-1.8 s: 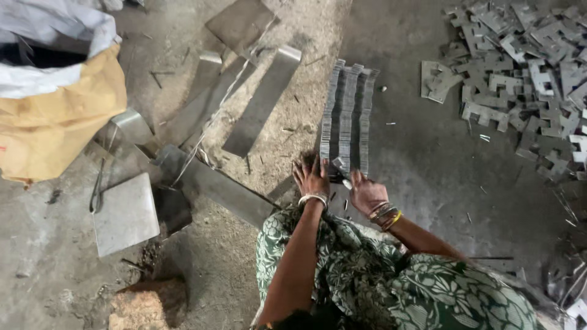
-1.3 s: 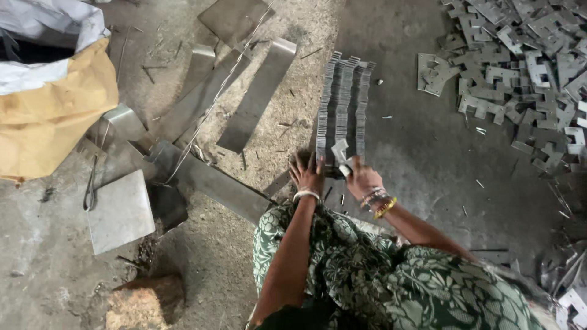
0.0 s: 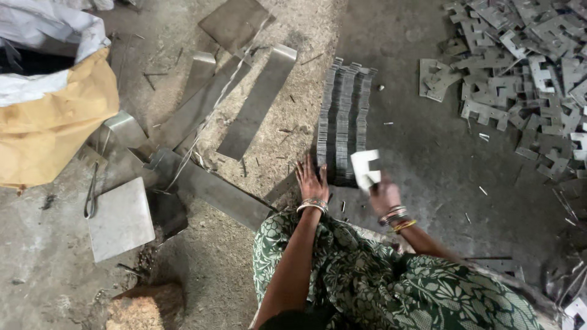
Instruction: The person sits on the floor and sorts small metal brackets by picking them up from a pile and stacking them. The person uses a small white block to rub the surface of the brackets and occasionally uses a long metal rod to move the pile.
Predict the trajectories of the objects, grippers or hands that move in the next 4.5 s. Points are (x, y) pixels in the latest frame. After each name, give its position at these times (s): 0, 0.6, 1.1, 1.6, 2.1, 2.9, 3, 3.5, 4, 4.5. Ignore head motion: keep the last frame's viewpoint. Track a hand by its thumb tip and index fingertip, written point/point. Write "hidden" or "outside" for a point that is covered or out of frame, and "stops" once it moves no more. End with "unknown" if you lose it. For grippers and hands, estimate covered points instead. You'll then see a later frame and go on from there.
E-shaped metal bracket: (366, 169) (399, 169) (420, 171) stops
left hand: (324, 165)/(307, 152) (329, 164)/(318, 152) (346, 175)/(341, 161) (398, 200)/(398, 194) (412, 212)/(412, 206) (423, 205)/(421, 202) (422, 201)/(420, 199) (414, 187)/(414, 184) (420, 173)/(421, 170) (418, 187)/(420, 182)
right hand: (371, 181)/(377, 171) (399, 177)/(407, 170) (465, 203)/(487, 190) (496, 255)/(523, 246) (510, 257)/(539, 257) (565, 256)/(585, 257) (563, 252)/(577, 255) outside outside (534, 181)/(557, 176)

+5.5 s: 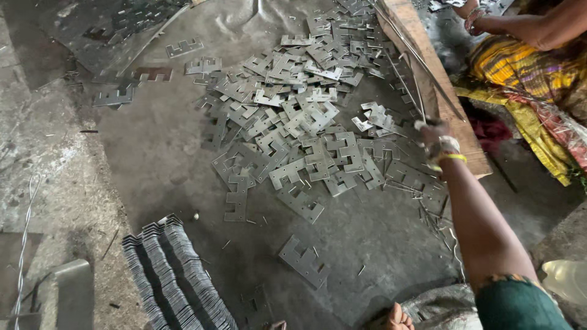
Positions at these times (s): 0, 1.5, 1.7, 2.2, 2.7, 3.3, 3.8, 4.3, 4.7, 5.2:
long two-pronged hooked metal rod: (412, 90) (430, 214) (448, 221) (409, 296) (418, 259) (453, 262) (503, 329) (434, 287) outside outside
right hand: (413, 124)/(420, 120) (418, 262)/(430, 241) (432, 260)/(446, 240) outside/(428, 324) (418, 304)/(429, 276) (449, 311)/(460, 285) outside outside/(476, 320) outside/(485, 322) outside/(497, 328)

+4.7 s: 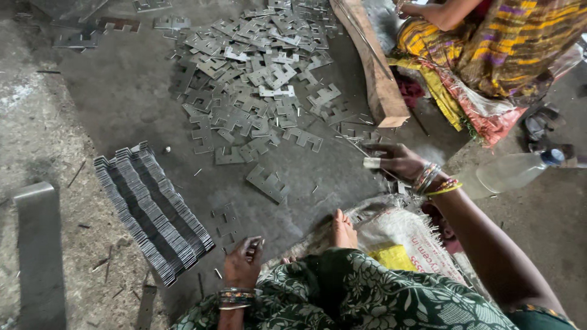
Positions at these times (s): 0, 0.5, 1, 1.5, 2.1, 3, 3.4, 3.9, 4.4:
long two-pronged hooked metal rod: (353, 144) (356, 144) (396, 157) (351, 152) (335, 96) (299, 117) (215, 84) (270, 126) (231, 136)
left hand: (261, 243)/(258, 239) (265, 246)/(261, 241) (276, 248)/(273, 242) (277, 247)/(273, 242) (263, 234)/(260, 231) (255, 223)/(251, 219) (247, 216)/(246, 216) (251, 212)/(249, 213) (254, 219)/(250, 218)
right hand: (371, 165)/(364, 149) (377, 160)/(370, 153) (427, 208)/(427, 189) (378, 202)/(376, 179) (354, 141)/(355, 123) (313, 157)/(314, 142) (235, 106)/(235, 94) (311, 152)/(309, 139) (292, 153)/(284, 142)

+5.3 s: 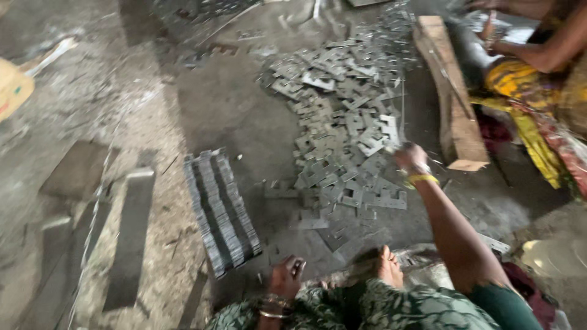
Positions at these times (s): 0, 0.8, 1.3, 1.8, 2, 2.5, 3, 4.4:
long two-pronged hooked metal rod: (402, 110) (375, 168) (382, 185) (445, 173) (437, 159) stops
small stack of E-shaped metal brackets: hidden hidden hidden hidden hidden (330, 227) (329, 239) (306, 244)
left hand: (303, 261)/(300, 260) (301, 263)/(299, 259) (307, 262)/(304, 259) (312, 254)/(309, 248) (308, 236)/(311, 223) (318, 226)/(316, 213) (327, 223)/(322, 225) (287, 235)/(300, 234)
right hand: (392, 151)/(401, 152) (380, 207)/(392, 191) (384, 238)/(392, 220) (447, 228)/(457, 210) (428, 210)/(429, 192) (394, 174)/(384, 169) (378, 197)/(356, 189) (345, 230)/(343, 217)

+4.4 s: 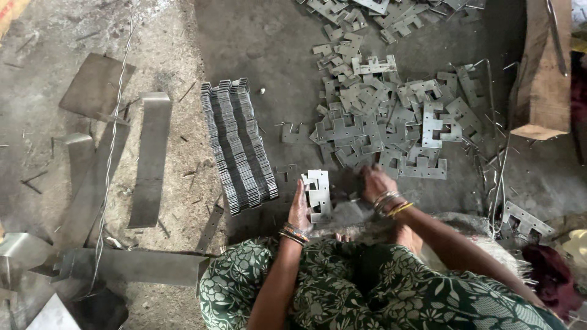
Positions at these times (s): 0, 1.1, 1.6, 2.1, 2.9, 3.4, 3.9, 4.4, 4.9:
small stack of E-shaped metal brackets: (317, 195) (318, 180) (311, 173) (309, 172) (319, 180) (317, 181) stops
left hand: (298, 184)/(313, 182) (292, 164)/(306, 164) (300, 166)/(311, 168) (301, 166)/(317, 170) (307, 171)/(316, 171) (318, 175)/(320, 175) (304, 172)/(316, 175) (304, 168)/(316, 170) (305, 170)/(312, 169)
right hand: (363, 187)/(364, 172) (362, 110)/(339, 98) (343, 120)/(330, 101) (366, 86)/(353, 74) (361, 142)/(346, 130) (360, 148)/(369, 132) (348, 97)/(363, 76) (342, 131)/(357, 119) (348, 131)/(353, 115)

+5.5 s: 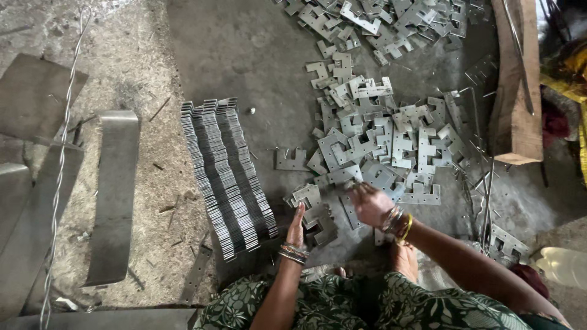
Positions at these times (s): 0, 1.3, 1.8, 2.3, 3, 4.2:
small stack of E-shaped metal brackets: (314, 216) (315, 217) (314, 210) (316, 213) (315, 217) (327, 225)
left hand: (301, 205)/(301, 201) (296, 199)/(322, 203) (300, 202)/(320, 206) (293, 203)/(312, 204) (297, 212)/(315, 207) (312, 214)/(325, 212)
right hand: (360, 200)/(350, 186) (355, 153)/(344, 136) (335, 170)/(338, 148) (349, 172)/(325, 161) (353, 196)/(358, 179) (390, 211)/(389, 190)

